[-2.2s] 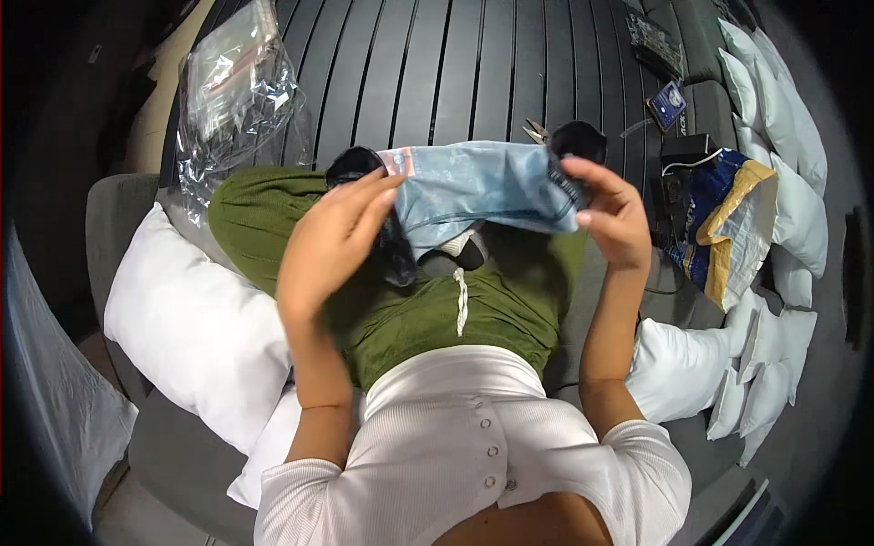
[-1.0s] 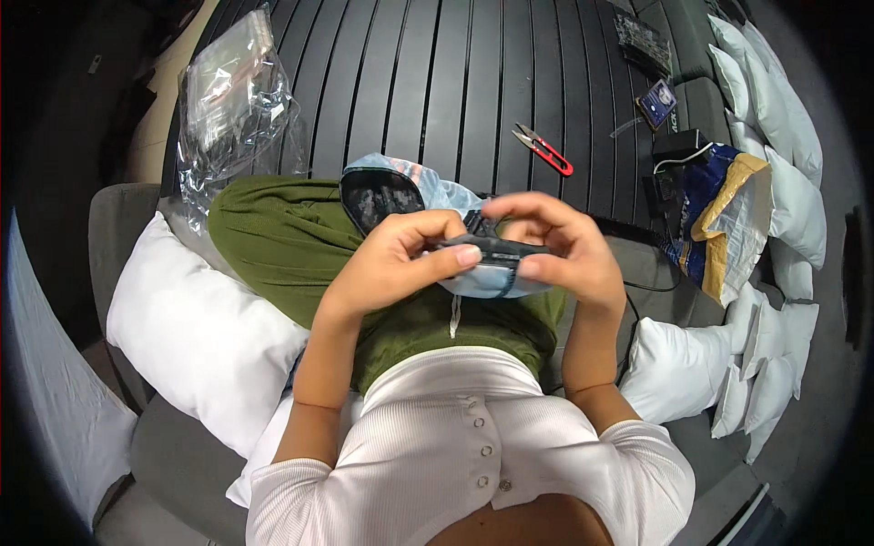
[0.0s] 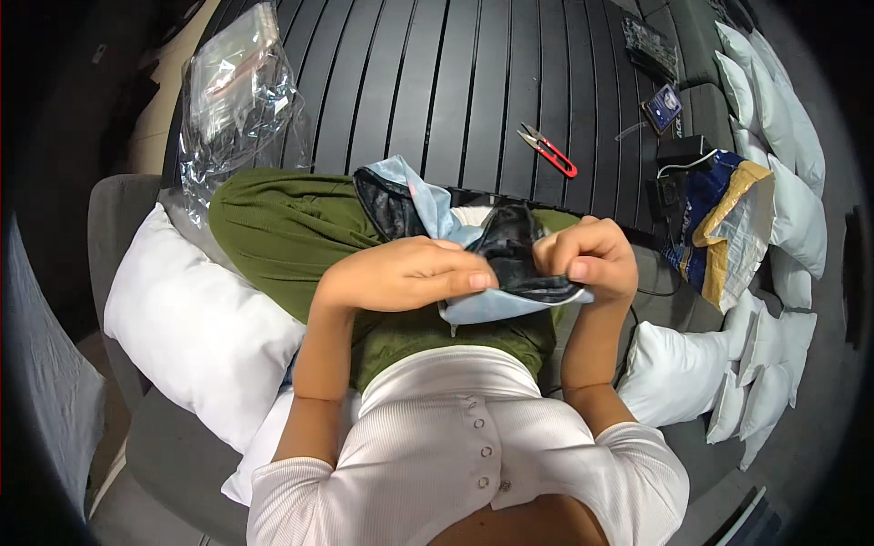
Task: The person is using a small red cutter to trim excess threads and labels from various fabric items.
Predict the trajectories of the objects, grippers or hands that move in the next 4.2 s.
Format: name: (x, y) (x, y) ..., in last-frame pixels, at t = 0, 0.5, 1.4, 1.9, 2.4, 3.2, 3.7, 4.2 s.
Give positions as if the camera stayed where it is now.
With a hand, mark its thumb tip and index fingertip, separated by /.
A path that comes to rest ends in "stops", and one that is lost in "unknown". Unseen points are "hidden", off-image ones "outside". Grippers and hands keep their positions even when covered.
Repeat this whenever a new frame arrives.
camouflage arm sleeve with light blue inside: (492, 246) (493, 238) (454, 288) (482, 247) (481, 252) (486, 241) (481, 250) (475, 261)
left hand: (478, 296)/(476, 284) (474, 266)/(462, 246) (488, 258)/(479, 267) (463, 275)/(447, 281) (457, 231)/(444, 254) (474, 247)/(465, 268) (473, 245)/(477, 250) (471, 242)/(475, 247)
right hand: (571, 267)/(565, 283) (519, 310)/(526, 280) (500, 295)/(488, 255) (608, 247)/(606, 254) (560, 247)/(548, 204) (537, 254)/(550, 256) (550, 212)/(545, 197) (503, 240)/(508, 228)

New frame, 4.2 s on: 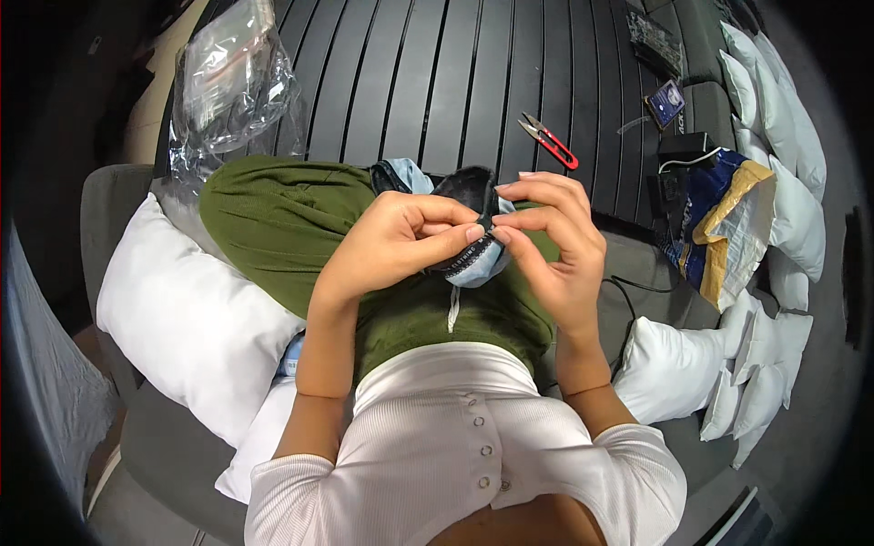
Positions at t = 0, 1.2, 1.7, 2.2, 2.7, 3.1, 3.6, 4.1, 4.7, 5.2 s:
camouflage arm sleeve with light blue inside: (475, 253) (471, 234) (489, 262) (468, 269) (425, 189) (418, 181) (415, 188) stops
red thread snips: (550, 142) (550, 142) (550, 142) (545, 139) (567, 150) (503, 246) (497, 244) (492, 250) (497, 273) (487, 265)
left hand: (472, 233)/(475, 238) (492, 248)/(485, 238) (485, 241)/(481, 251) (482, 226)/(484, 241) (480, 223)/(477, 223) (474, 211)/(471, 216) (477, 213)/(471, 224) (473, 213)/(468, 232) (478, 218)/(470, 265) (482, 234)/(471, 274)
right hand: (505, 232)/(510, 220) (506, 236)/(513, 229) (544, 179)/(542, 177) (540, 145)/(561, 135) (558, 158)/(560, 160) (500, 264)/(499, 249) (466, 267)/(486, 254) (460, 273)/(488, 260) (462, 293)/(493, 269) (470, 288)/(481, 256)

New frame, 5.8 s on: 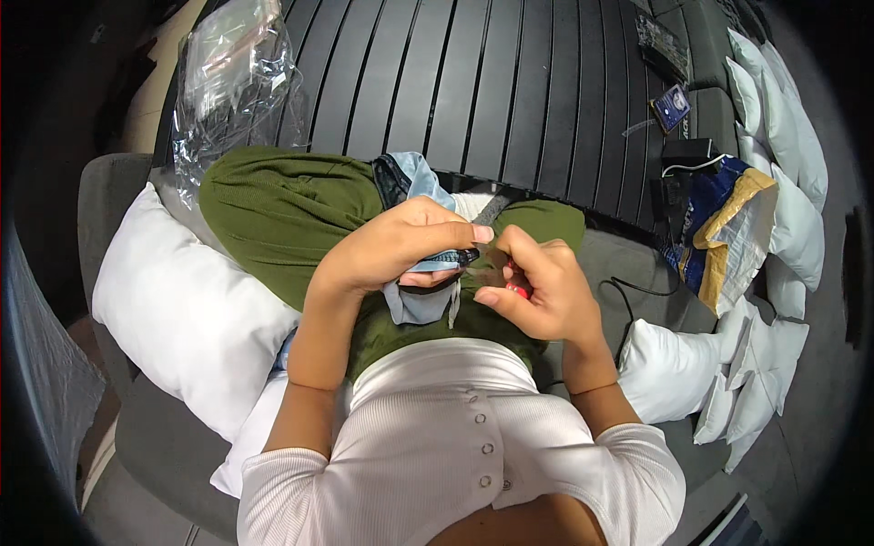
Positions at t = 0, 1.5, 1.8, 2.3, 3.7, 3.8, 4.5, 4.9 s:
camouflage arm sleeve with light blue inside: (417, 183) (470, 240) (473, 242) (483, 239) (488, 241) (491, 241) (499, 248) (483, 258)
red thread snips: (505, 278) (555, 224) (556, 225) (547, 214) (561, 240) (564, 235) (574, 239) (602, 217)
left hand: (485, 232)/(459, 276) (476, 193)/(475, 199) (479, 187)/(485, 185) (486, 199)/(480, 201) (491, 205)/(489, 204) (494, 206)/(492, 207) (506, 218)/(501, 220) (510, 209)/(516, 209)
right hand: (477, 299)/(506, 271) (494, 207)/(536, 222) (510, 204)/(534, 205) (504, 194)/(510, 212) (518, 206)/(525, 199) (520, 203)/(526, 199) (533, 211)/(534, 206) (555, 188)/(553, 188)

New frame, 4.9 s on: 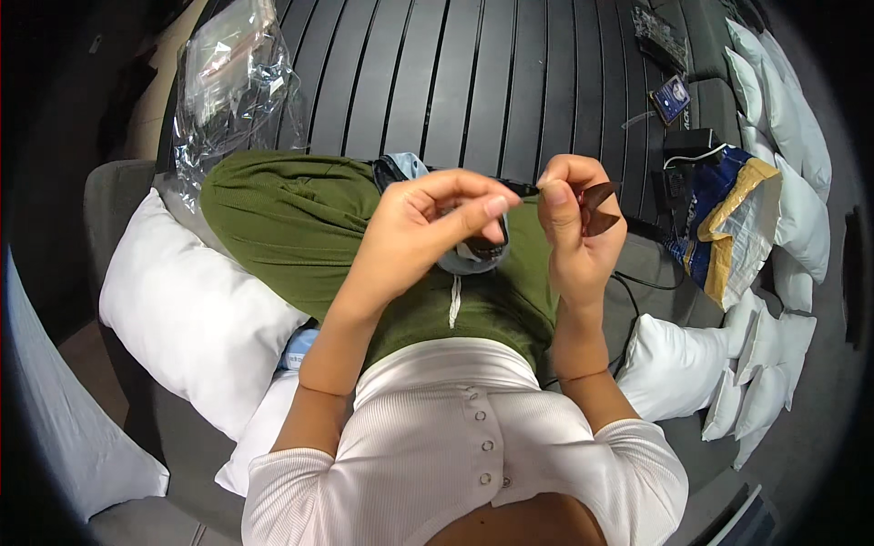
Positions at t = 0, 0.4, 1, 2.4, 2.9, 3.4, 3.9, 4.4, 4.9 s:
camouflage arm sleeve with light blue inside: (475, 254) (465, 232) (494, 207) (459, 129) (365, 155) (361, 149) (376, 163) (409, 152) (423, 149)
red thread snips: (594, 209) (616, 173) (587, 152) (708, 90) (567, 111) (570, 105) (562, 100) stops
left hand: (500, 204)/(508, 204) (468, 207)/(459, 171) (489, 205)/(486, 214) (244, 117)/(292, 102) (230, 138)/(267, 116) (209, 156)/(243, 120) unknown
right hand: (545, 181)/(544, 181) (578, 162)/(595, 125) (555, 148)/(545, 162) (600, 104)/(598, 90) (548, 122)/(560, 110) (554, 123)/(567, 107) (494, 185)/(511, 196) (575, 111)/(548, 114) (577, 124)/(568, 105)

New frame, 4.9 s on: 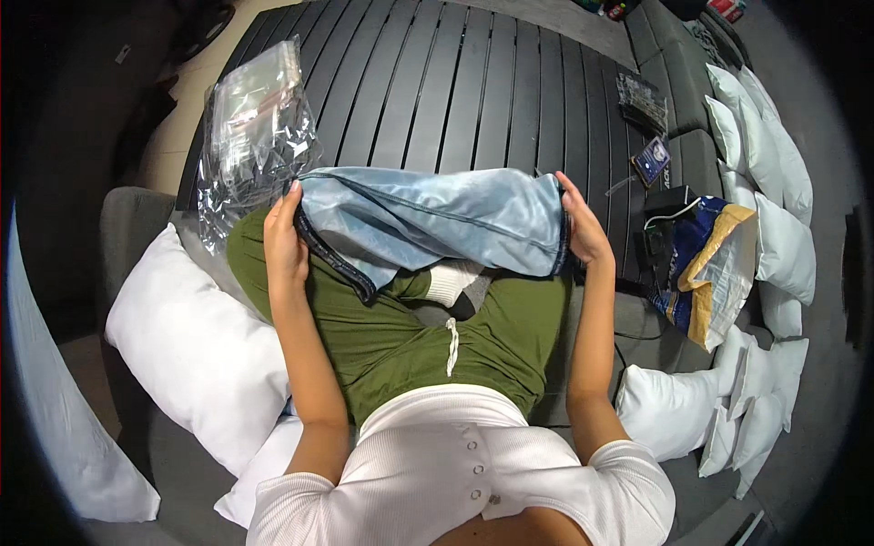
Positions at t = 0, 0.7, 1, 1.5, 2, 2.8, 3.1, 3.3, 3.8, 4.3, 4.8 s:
camouflage arm sleeve with light blue inside: (430, 221) (424, 219) (429, 225) (436, 243) (433, 240) (472, 253) (453, 248) (436, 225) (485, 253) (460, 255) (513, 286)
left hand: (294, 183)/(309, 183) (269, 193)/(286, 184) (223, 203)/(241, 188) (211, 214)/(223, 200) (209, 221)/(222, 204) (308, 226)/(338, 222) (322, 222)/(353, 216) (341, 217)/(375, 210) (470, 273)/(454, 196) (439, 259)/(446, 241) (543, 440)/(573, 431)
right hand: (564, 196)/(557, 177) (572, 219)/(575, 190) (619, 233)/(647, 186) (629, 246)/(648, 200) (645, 238)/(664, 199) (632, 235)/(651, 196) (582, 240)/(589, 191) (516, 253)/(529, 198) (521, 276)/(488, 268) (518, 293)/(508, 285) (511, 206)/(496, 187)

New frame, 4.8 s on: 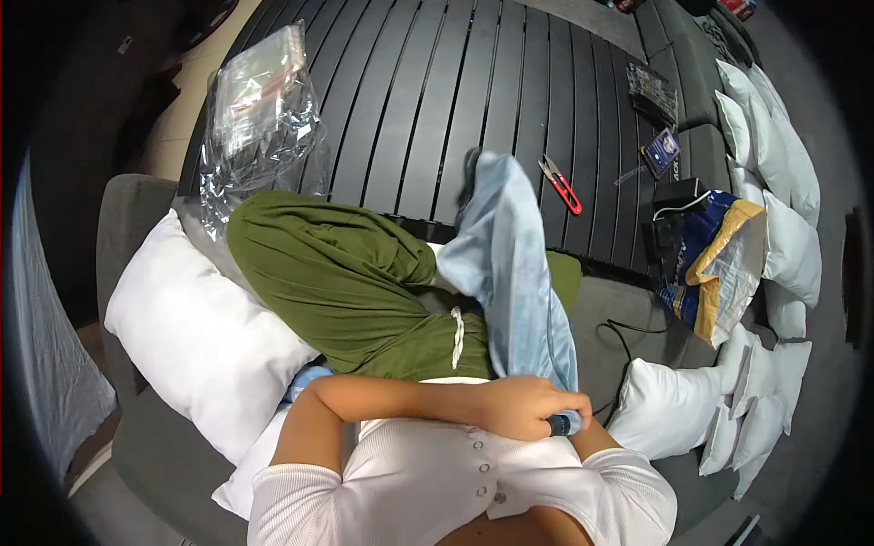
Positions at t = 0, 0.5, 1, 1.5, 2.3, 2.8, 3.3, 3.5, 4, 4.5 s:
camouflage arm sleeve with light blue inside: (516, 273) (500, 238) (494, 213) (468, 149) (460, 206) (489, 241) (472, 278) (478, 292) (482, 269) (463, 238)
left hand: (546, 431)/(577, 423) (509, 284)/(522, 260) (317, 188)/(333, 193) (211, 190)/(236, 148) (348, 197)/(327, 208) (510, 221)/(517, 182) (511, 249)/(503, 269) (523, 262)/(516, 280) (528, 275)/(524, 293) (525, 280)/(524, 273)
right hand: (515, 192)/(499, 173) (504, 231)/(483, 221) (697, 228)/(677, 209) (690, 226)/(693, 192) (575, 229)/(582, 216) (553, 246)/(546, 198) (562, 308)/(542, 245) (568, 301)/(560, 246) (556, 299)/(555, 275) (555, 278)/(560, 275)

